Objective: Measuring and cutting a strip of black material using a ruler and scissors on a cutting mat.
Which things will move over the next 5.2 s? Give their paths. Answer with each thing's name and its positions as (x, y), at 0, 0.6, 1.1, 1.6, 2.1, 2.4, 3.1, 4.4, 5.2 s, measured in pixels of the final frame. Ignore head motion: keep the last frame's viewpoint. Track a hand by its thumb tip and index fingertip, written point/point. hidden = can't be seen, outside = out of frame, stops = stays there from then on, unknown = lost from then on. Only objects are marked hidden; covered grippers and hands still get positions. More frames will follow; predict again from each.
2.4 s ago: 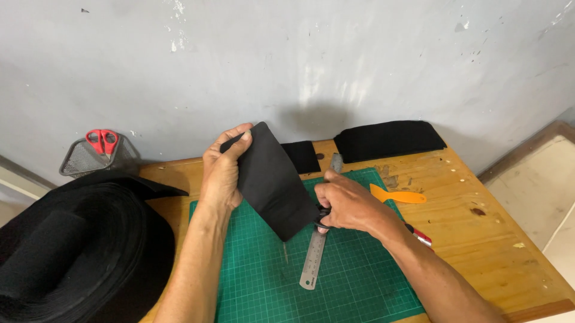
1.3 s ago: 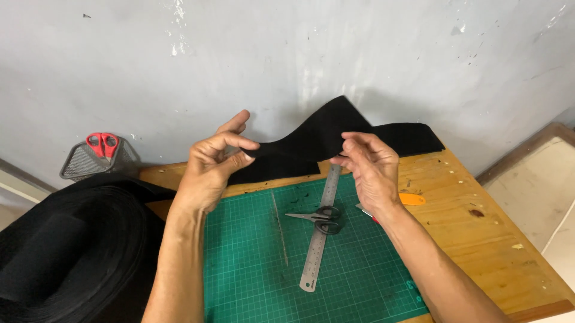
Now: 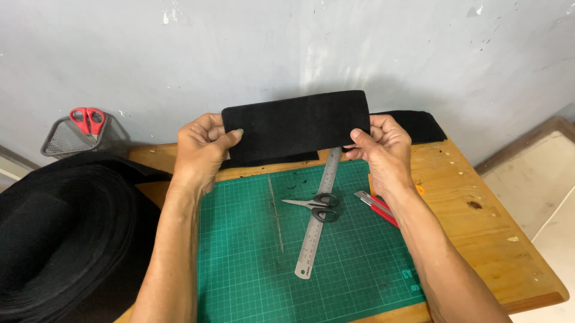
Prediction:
black fabric strip with rounded corners: (296, 126) (301, 148) (312, 159) (304, 146) (287, 130) (325, 132) (395, 121) (387, 130) (387, 130)
left hand: (238, 133)/(235, 124) (297, 147)/(290, 142) (308, 157)/(305, 153) (282, 130)/(281, 118) (267, 121)/(261, 112) (282, 145)/(271, 137) (349, 127)/(330, 122) (307, 145)/(300, 139) (265, 213)/(266, 199)
right hand: (355, 132)/(362, 123) (316, 152)/(317, 148) (329, 155)/(331, 160) (332, 168)/(332, 185) (330, 142)/(311, 147) (349, 135)/(364, 127) (437, 116)/(459, 112) (382, 163)/(386, 152) (306, 203)/(308, 195)

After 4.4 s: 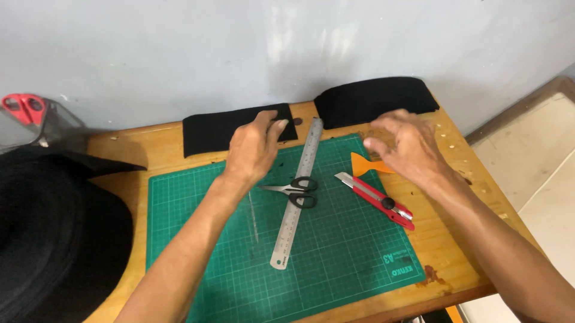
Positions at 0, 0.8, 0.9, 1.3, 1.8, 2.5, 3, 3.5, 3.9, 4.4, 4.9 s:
black rectangular fabric strip: (229, 128) (229, 128) (229, 128) (229, 128) (229, 128) (229, 128) (229, 128) (246, 127) (225, 129) (206, 134) (215, 152)
black-handled scissors: (294, 190) (294, 190) (294, 190) (294, 190) (294, 190) (294, 190) (294, 190) (289, 191) (286, 192) (291, 177) (273, 203)
left hand: (281, 125)/(275, 117) (237, 202)/(238, 186) (239, 200)/(241, 185) (237, 201)/(237, 189) (237, 202)/(236, 188) (237, 202)/(236, 188) (207, 165)/(191, 149) (211, 143)/(190, 135) (192, 136)/(180, 132) (165, 151)/(161, 147) (186, 163)/(176, 144)
right hand: (366, 142)/(372, 129) (282, 189)/(286, 180) (287, 168)/(291, 164) (281, 164)/(289, 165) (271, 150)/(279, 157) (275, 172)/(275, 170) (335, 161)/(331, 157) (283, 209)/(288, 189) (287, 206)/(290, 186) (291, 182)/(301, 162) (286, 140)/(289, 121)

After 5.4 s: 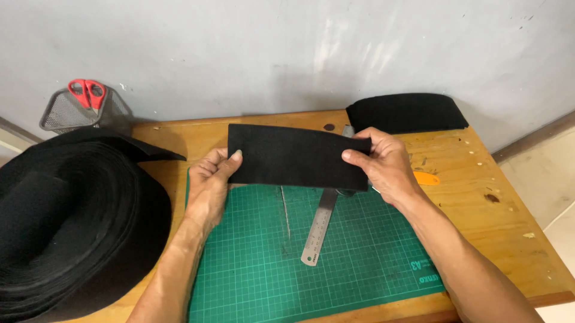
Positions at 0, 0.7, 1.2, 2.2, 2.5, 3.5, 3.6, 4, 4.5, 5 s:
black rectangular fabric strip: (298, 157) (312, 136) (285, 145) (278, 157) (284, 161) (281, 150) (285, 150) (285, 146) (282, 166) (272, 170)
left hand: (238, 154)/(240, 154) (245, 158)/(239, 135) (231, 151)/(225, 147) (224, 147)/(217, 146) (233, 156)/(226, 154) (231, 153)/(223, 151) (235, 156)/(227, 153) (224, 149)/(222, 151) (261, 169)/(251, 155) (250, 167)/(243, 150)
right hand: (339, 156)/(345, 145) (360, 143)/(368, 135) (342, 157)/(343, 147) (339, 162)/(336, 157) (343, 153)/(352, 137) (347, 155)/(346, 148) (350, 150)/(350, 146) (342, 155)/(345, 150) (313, 203)/(308, 195) (316, 206)/(306, 203)

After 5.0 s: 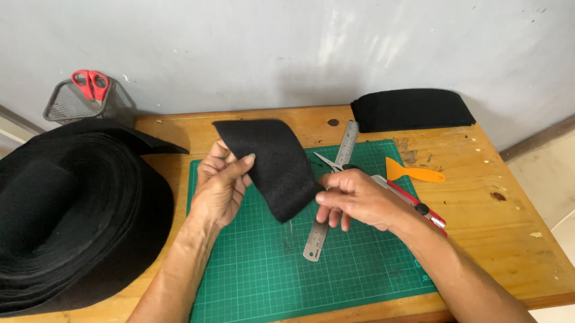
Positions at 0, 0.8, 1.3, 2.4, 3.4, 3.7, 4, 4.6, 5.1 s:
black rectangular fabric strip: (274, 164) (306, 192) (255, 147) (267, 153) (276, 173) (282, 176) (280, 192) stops
black-handled scissors: (341, 169) (341, 169) (341, 169) (341, 169) (341, 169) (341, 169) (341, 169) (362, 144) (405, 169)
steel ruler: (330, 188) (330, 188) (330, 188) (351, 158) (352, 154) (342, 168) (337, 194) stops
left hand: (252, 160)/(245, 143) (287, 184)/(292, 162) (237, 157)/(230, 135) (255, 165)/(244, 138) (258, 172)/(249, 152) (243, 153)/(258, 152) (269, 167)/(267, 162) (268, 168)/(266, 164) (269, 170)/(268, 168)
right hand: (318, 201)/(308, 198) (338, 157)/(350, 121) (323, 206)/(311, 200) (362, 203)/(371, 166) (371, 170)/(365, 153) (360, 174)/(358, 171) (355, 174)/(348, 178) (370, 150)/(372, 153) (401, 167)/(400, 158)

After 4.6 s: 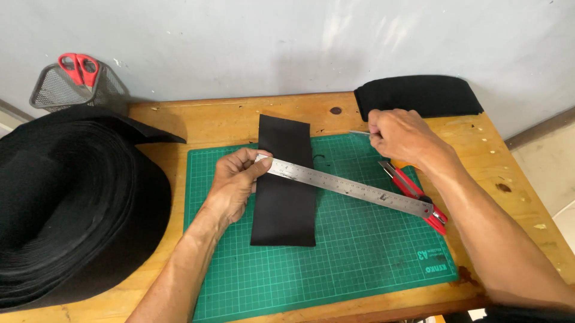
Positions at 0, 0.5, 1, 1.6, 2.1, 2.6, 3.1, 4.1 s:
black-handled scissors: (370, 135) (414, 161) (421, 166) stops
steel ruler: (344, 186) (344, 186) (342, 182) (349, 218) (351, 214) (345, 213) (324, 214) (332, 220)
left hand: (271, 159)/(269, 155) (272, 160)/(271, 159) (247, 138)/(269, 153) (269, 190)/(267, 171) (263, 193)/(266, 176) (263, 193)/(267, 176) (264, 195)/(266, 174) (260, 191)/(266, 175)
right hand: (376, 141)/(379, 144) (409, 159)/(408, 149) (355, 197)/(347, 181) (363, 227)/(349, 217) (367, 211)/(349, 214) (344, 217)/(330, 205) (335, 218)/(329, 221) (331, 225)/(324, 217)

